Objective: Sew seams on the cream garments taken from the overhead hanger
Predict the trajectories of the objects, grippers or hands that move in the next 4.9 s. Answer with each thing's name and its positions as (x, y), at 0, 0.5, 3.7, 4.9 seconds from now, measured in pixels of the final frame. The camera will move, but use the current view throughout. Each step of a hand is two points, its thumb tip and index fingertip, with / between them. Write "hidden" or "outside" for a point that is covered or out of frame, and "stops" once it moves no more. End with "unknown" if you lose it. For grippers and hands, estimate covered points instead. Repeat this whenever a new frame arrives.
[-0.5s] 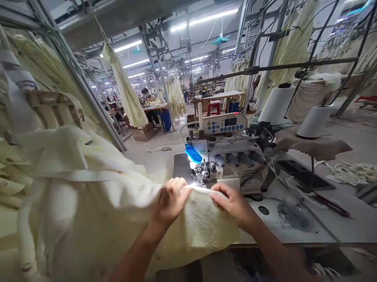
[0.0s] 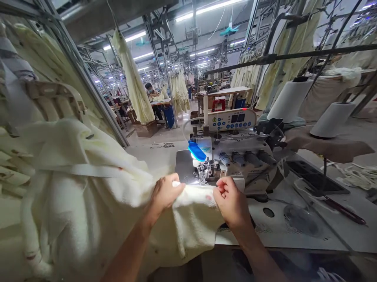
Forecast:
cream garment with red print: (112, 200) (112, 201) (128, 185) (141, 187)
left hand: (181, 182)/(176, 187) (158, 178)/(158, 175) (198, 200)/(192, 209) (196, 177)/(193, 179)
right hand: (215, 186)/(218, 185) (211, 181)/(212, 179) (226, 204)/(198, 223) (209, 192)/(208, 181)

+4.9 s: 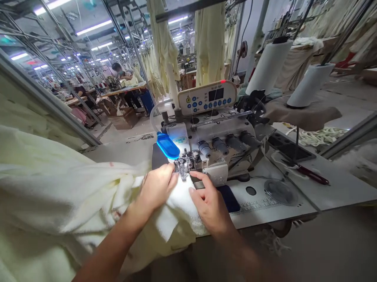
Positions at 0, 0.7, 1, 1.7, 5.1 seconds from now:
cream garment with red print: (100, 208) (86, 226) (83, 232) (81, 224) hidden
left hand: (175, 175)/(173, 177) (188, 239)/(196, 229) (192, 254)/(199, 250) (183, 236)/(193, 217) unknown
right hand: (191, 191)/(189, 176) (198, 246)/(204, 257) (202, 252)/(206, 265) (210, 237)/(201, 236) unknown

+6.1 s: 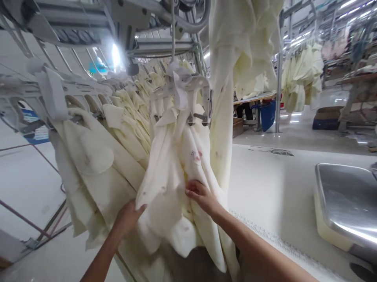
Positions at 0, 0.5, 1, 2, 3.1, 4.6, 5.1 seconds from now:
cream garment with red print: (174, 192) (192, 197) (215, 203) (236, 187) (248, 189) (253, 190) (251, 189)

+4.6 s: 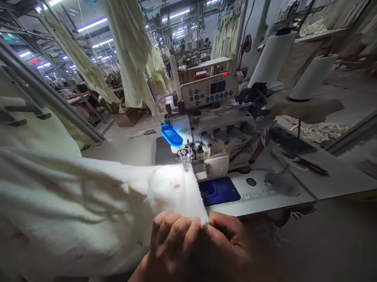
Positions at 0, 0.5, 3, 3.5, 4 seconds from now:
cream garment with red print: (94, 204) (97, 197) (56, 179) stops
left hand: (192, 235)/(198, 222) (187, 211)/(197, 197) unknown
right hand: (206, 225)/(211, 239) (211, 215)/(201, 214) unknown

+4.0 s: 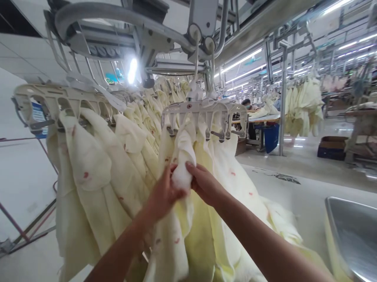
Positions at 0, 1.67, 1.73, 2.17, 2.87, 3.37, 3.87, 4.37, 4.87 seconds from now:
cream garment with red print: (180, 211) (207, 230) (219, 224) (221, 205) (223, 206) (242, 210) (256, 214) (266, 215) (273, 216)
left hand: (182, 181)/(174, 161) (172, 181)/(169, 165) (187, 188)/(184, 170) (318, 264)/(315, 269) outside outside outside outside outside
right hand: (184, 160)/(182, 168) outside/(288, 275) outside/(311, 280) outside outside outside outside outside outside

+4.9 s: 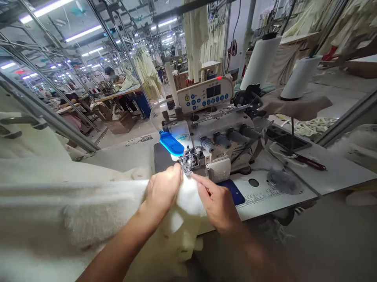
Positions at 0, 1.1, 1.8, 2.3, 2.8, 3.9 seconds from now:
cream garment with red print: (88, 223) (96, 216) (98, 220) (92, 218) (103, 226) (96, 234)
left hand: (181, 173)/(177, 176) (180, 179)/(177, 184) (181, 174)/(174, 185) (186, 182)/(178, 177) (192, 215)/(200, 211) (195, 229)/(202, 217)
right hand: (202, 185)/(191, 178) (203, 203)/(188, 188) (206, 188)/(193, 174) (202, 187)/(199, 173) (195, 212)/(200, 214) (218, 222)/(209, 224)

